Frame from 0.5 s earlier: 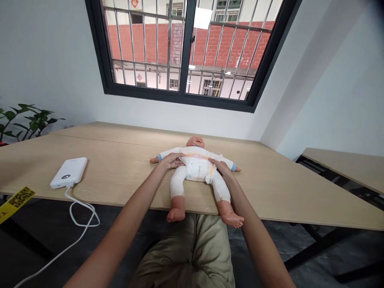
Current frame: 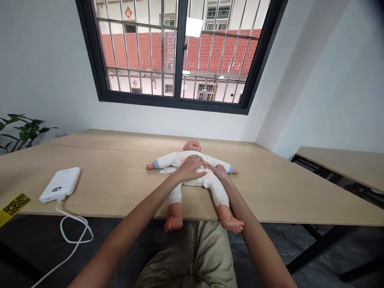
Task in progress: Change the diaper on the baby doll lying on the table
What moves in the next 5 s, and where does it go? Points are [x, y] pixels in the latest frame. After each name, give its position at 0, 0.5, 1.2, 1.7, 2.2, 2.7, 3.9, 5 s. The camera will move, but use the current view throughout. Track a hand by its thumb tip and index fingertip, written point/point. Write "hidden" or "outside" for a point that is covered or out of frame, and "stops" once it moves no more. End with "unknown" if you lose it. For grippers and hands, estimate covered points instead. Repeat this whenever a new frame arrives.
left hand: [204, 170]/[205, 168] [211, 177]/[210, 169] [214, 179]/[213, 172] [216, 179]/[211, 173] [215, 178]/[211, 173] [198, 162]/[201, 162] [197, 165]/[199, 164] [174, 157]/[175, 157]
right hand: [209, 161]/[210, 160] [207, 159]/[207, 160] [216, 162]/[217, 162] [214, 177]/[219, 177] [208, 159]/[210, 157] [203, 161]/[204, 157] [202, 165]/[201, 164] [205, 159]/[205, 155]

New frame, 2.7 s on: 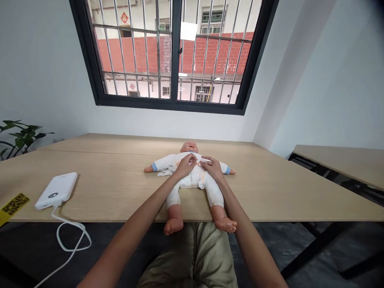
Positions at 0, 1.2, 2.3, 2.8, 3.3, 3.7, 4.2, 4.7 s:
left hand: [196, 163]/[198, 162] [194, 165]/[196, 165] [172, 158]/[173, 159] [161, 176]/[163, 171] [168, 167]/[161, 167] [181, 162]/[177, 163] [184, 160]/[183, 166] [184, 165]/[184, 160]

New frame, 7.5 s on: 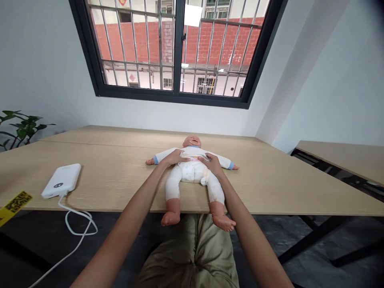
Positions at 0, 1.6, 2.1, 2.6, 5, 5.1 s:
left hand: [191, 161]/[191, 156] [193, 157]/[187, 160] [192, 155]/[185, 160] [190, 160]/[188, 157] [187, 155]/[184, 154] [186, 155]/[184, 154]

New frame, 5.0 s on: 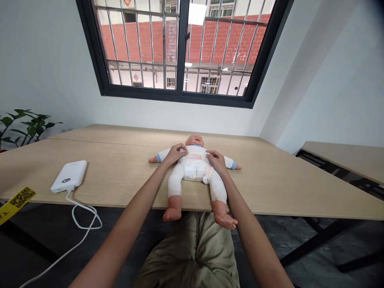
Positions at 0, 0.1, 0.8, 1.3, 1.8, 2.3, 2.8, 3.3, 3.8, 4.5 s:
right hand: [208, 155]/[206, 152] [207, 155]/[205, 153] [191, 154]/[189, 151] [192, 154]/[188, 152] [191, 154]/[190, 155] [192, 155]/[189, 156] [191, 155]/[189, 156] [192, 155]/[190, 156] [192, 155]/[191, 155] [196, 154]/[195, 150]

